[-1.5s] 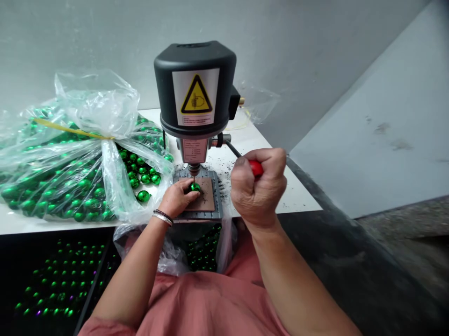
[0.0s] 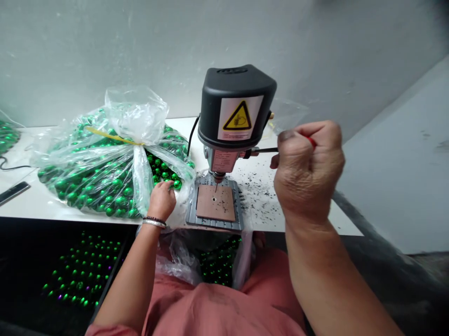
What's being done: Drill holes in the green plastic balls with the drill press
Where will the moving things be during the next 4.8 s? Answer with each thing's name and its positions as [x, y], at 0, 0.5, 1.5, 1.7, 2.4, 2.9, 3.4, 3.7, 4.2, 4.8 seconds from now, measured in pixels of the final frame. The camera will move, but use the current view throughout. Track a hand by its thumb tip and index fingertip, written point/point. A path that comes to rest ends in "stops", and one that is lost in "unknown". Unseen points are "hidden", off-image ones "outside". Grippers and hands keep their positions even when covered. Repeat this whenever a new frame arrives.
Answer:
drill press feed lever with red knob: [293, 147] [305, 145] [303, 150] [303, 151] [305, 152] [303, 154] [305, 154] [306, 154] [302, 160] [286, 184]
shiny green plastic ball: hidden hidden [189, 193] [194, 196] [205, 206] [202, 201] [209, 197] [213, 196] stops
shiny green plastic ball: hidden hidden [182, 202] [186, 207] [195, 219] [195, 217] hidden hidden hidden hidden
left hand: [173, 190]/[177, 184] [174, 188]/[171, 178] [184, 189]/[191, 185] [189, 192]/[193, 187] [201, 204]/[208, 202] [202, 203]/[203, 193] [212, 199]/[209, 192] [216, 200]/[213, 190] [219, 201]/[217, 191] [218, 201]/[219, 190]
right hand: [289, 131]/[287, 142] [288, 134]/[283, 143] [285, 140]/[283, 146] [285, 141]/[284, 146] [284, 143]/[285, 148] [285, 143]/[285, 150] [287, 145]/[286, 149] [289, 144]/[285, 149] [285, 151]/[285, 157] [272, 177]/[273, 178]

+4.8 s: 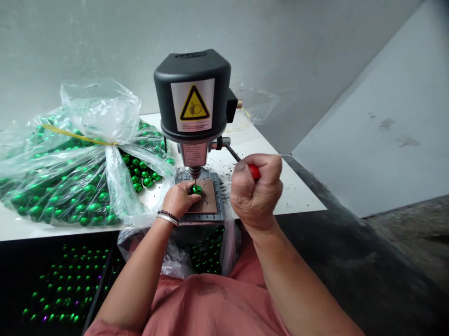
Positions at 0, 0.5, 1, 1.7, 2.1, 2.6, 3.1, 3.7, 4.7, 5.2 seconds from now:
drill press feed lever with red knob: [252, 172] [242, 186] [264, 131] [264, 133] [266, 128] [269, 118] [262, 151] [246, 184] [265, 126] [265, 125]
shiny green plastic ball: [197, 190] [197, 191] [196, 204] hidden hidden hidden hidden hidden hidden hidden
shiny green plastic ball: hidden hidden hidden [181, 199] [188, 190] [197, 190] [197, 190] [197, 190] [199, 231] hidden
left hand: [199, 195]/[199, 185] [199, 195]/[198, 186] [198, 213]/[197, 203] [182, 200]/[180, 195] [192, 192]/[190, 186] [201, 194]/[197, 184] [201, 196]/[198, 184] [201, 196]/[199, 187] [202, 241]/[203, 217] [160, 184]/[155, 177]
right hand: [239, 166]/[240, 167] [232, 182]/[234, 179] [247, 118]/[248, 130] [246, 123]/[248, 131] [250, 115]/[249, 131] [246, 106]/[256, 124] [244, 144]/[251, 153] [234, 180]/[235, 179] [251, 111]/[252, 126] [245, 114]/[247, 124]

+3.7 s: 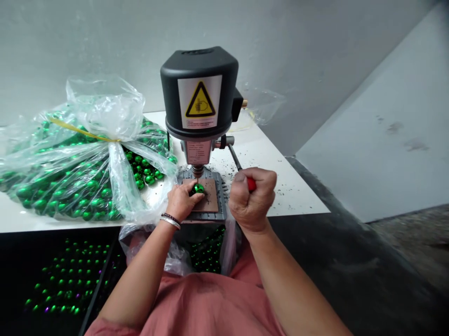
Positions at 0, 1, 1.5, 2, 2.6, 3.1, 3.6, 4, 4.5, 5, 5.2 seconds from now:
drill press feed lever with red knob: [249, 183] [271, 125] [271, 123] [268, 128] [269, 129] [269, 130] [270, 132] [266, 150] [257, 170] [253, 177] [246, 185]
shiny green plastic ball: [199, 189] [200, 229] hidden hidden hidden hidden hidden hidden hidden hidden hidden
shiny green plastic ball: hidden hidden hidden hidden [181, 190] [192, 188] [198, 188] stops
left hand: [203, 194]/[201, 185] [203, 239]/[204, 215] [162, 181]/[157, 174] [167, 182]/[167, 177] [183, 189]/[181, 187] [197, 192]/[196, 187] [202, 193]/[200, 185] stops
right hand: [237, 179]/[238, 177] [257, 109]/[258, 124] [251, 111]/[252, 122] [251, 116]/[251, 128] [251, 116]/[254, 127] [252, 120]/[253, 128] [252, 122]/[255, 132] [247, 141]/[250, 148] [242, 164]/[244, 165] [240, 172]/[242, 170] [236, 178]/[238, 177]

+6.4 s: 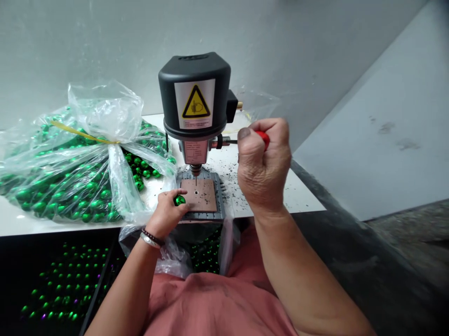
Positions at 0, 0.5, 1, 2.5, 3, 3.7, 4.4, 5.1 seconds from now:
drill press feed lever with red knob: [261, 139] [265, 105] [256, 82] [252, 168] [249, 176] [262, 124] [262, 128] [262, 134]
shiny green plastic ball: [180, 201] [186, 193] [192, 190] [197, 189] [197, 190] [197, 201] hidden hidden
left hand: [191, 205]/[186, 191] [185, 190]/[185, 185] [194, 193]/[193, 185] [200, 193]/[199, 190] [200, 193]/[199, 195] [199, 210]/[201, 203] [163, 176]/[158, 172] [162, 184]/[167, 178]
right hand: [245, 130]/[246, 137] [246, 89]/[253, 111] [240, 69]/[251, 93] [238, 160]/[241, 162] [235, 169]/[240, 166] [247, 110]/[249, 124] [243, 119]/[248, 129] [246, 125]/[248, 132]

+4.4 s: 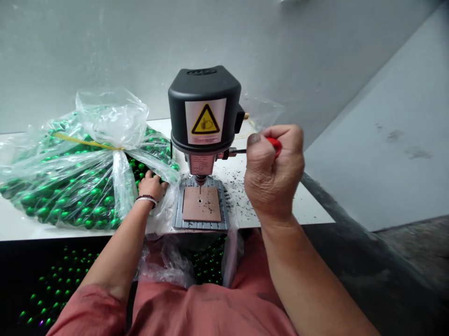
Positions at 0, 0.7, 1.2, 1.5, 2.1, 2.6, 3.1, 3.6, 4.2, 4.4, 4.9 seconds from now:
drill press feed lever with red knob: [273, 146] [273, 151] [272, 153] [272, 153] [272, 154] [273, 154] [264, 178] [257, 187] [277, 134] [274, 136] [274, 142]
shiny green plastic ball: hidden [164, 190] [192, 200] [195, 198] [196, 197] [202, 197] [201, 197] [201, 197] [200, 210] [200, 223] hidden
shiny green plastic ball: hidden [162, 204] [182, 204] hidden hidden hidden hidden hidden hidden hidden [184, 229]
left hand: [166, 182]/[161, 178] [166, 193]/[171, 186] [193, 205]/[194, 195] [197, 202]/[199, 193] [197, 200]/[201, 193] [203, 202]/[205, 194] [203, 203]/[206, 196] [203, 203]/[204, 200] [201, 218]/[202, 207] [200, 233]/[203, 216] [189, 210]/[193, 211]
right hand: [253, 136]/[257, 144] [256, 141]/[257, 148] [255, 142]/[259, 149] [255, 145]/[258, 149] [254, 145]/[257, 149] [257, 145]/[259, 150] [248, 168]/[255, 173] [243, 184]/[246, 182] [255, 120]/[262, 133] [255, 125]/[260, 138] [257, 129]/[260, 140]

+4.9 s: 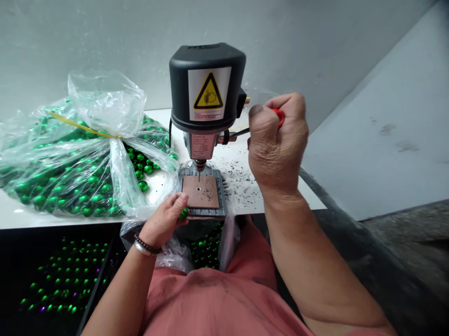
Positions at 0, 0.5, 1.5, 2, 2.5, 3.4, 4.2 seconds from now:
drill press feed lever with red knob: [277, 117] [276, 121] [270, 74] [274, 76] [265, 158] [251, 177] [276, 116]
shiny green plastic ball: [183, 214] [189, 188] [204, 177] [207, 178] [203, 177] [200, 180] [195, 256]
left hand: [188, 194]/[192, 197] [182, 193]/[184, 189] [200, 187]/[198, 180] [203, 190]/[203, 179] [203, 191]/[202, 179] [204, 190]/[201, 180] [175, 183]/[174, 180]
right hand: [261, 103]/[263, 117] [256, 111]/[260, 122] [255, 56]/[263, 81] [255, 61]/[265, 85] [250, 149]/[254, 154] [239, 174]/[241, 171] [262, 107]/[260, 118]

